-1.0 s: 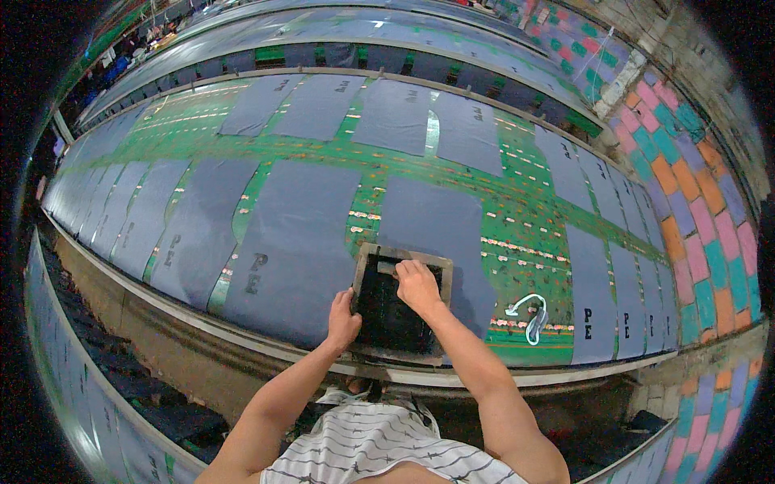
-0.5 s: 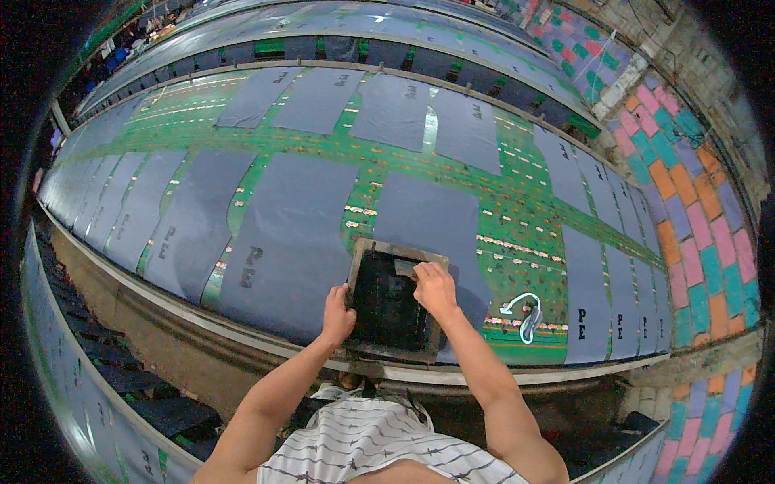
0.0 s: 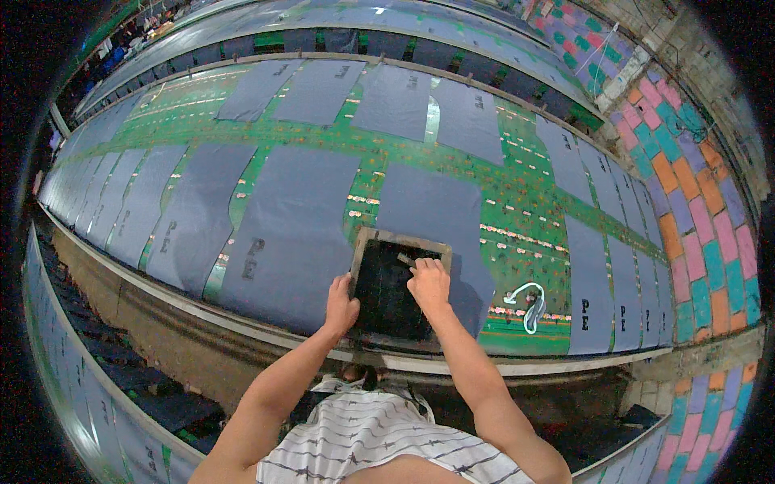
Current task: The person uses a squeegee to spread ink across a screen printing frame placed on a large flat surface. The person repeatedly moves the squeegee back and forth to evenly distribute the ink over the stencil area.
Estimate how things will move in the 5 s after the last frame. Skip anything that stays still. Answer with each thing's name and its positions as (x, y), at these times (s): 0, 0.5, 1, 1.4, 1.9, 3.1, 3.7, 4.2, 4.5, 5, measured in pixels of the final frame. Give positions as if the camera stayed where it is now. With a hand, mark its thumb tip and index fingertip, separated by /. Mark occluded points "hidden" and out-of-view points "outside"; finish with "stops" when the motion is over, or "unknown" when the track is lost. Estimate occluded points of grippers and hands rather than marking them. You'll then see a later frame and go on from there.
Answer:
small ink-stained squeegee: (408, 261) (422, 307) (406, 303) (391, 316) (391, 335) (413, 247) (395, 253) (382, 255) (377, 276) (378, 327)
right hand: (414, 272)/(419, 268) (421, 313)/(430, 317) (408, 308)/(417, 309) (403, 320)/(404, 312) (409, 342)/(402, 331) (424, 260)/(424, 251) (408, 264)/(406, 256) (393, 267)/(388, 258) (395, 278)/(385, 274) (394, 328)/(385, 324)

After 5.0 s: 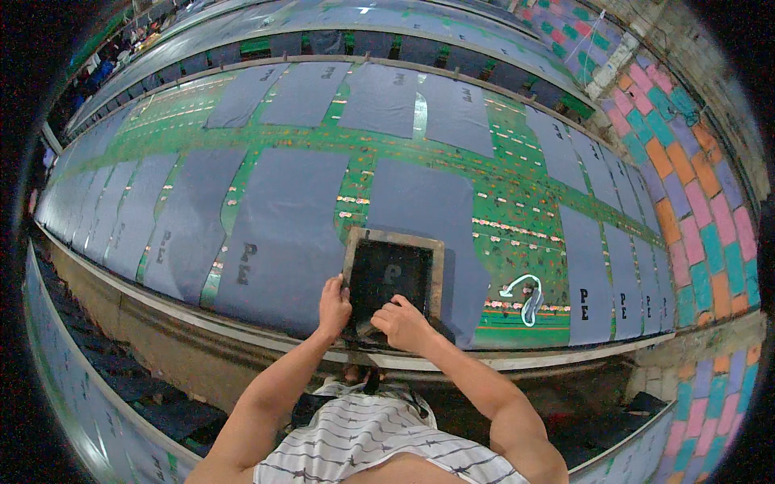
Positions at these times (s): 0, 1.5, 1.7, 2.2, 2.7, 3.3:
small ink-stained squeegee: (369, 328) (390, 247) (387, 256) (388, 333) (407, 344) (407, 344)
wooden screen printing frame: (391, 288) (391, 288) (391, 288) (391, 288) (391, 290) (413, 285)
left hand: (345, 289)/(340, 275) (346, 293)/(342, 277) (345, 294)/(342, 277) (345, 291)/(342, 277) (348, 295)/(342, 274) (363, 294)/(356, 266)
right hand: (389, 327)/(380, 324) (405, 266)/(404, 255) (405, 272)/(402, 264) (395, 350)/(391, 334) (437, 315)/(442, 312) (463, 321)/(465, 316)

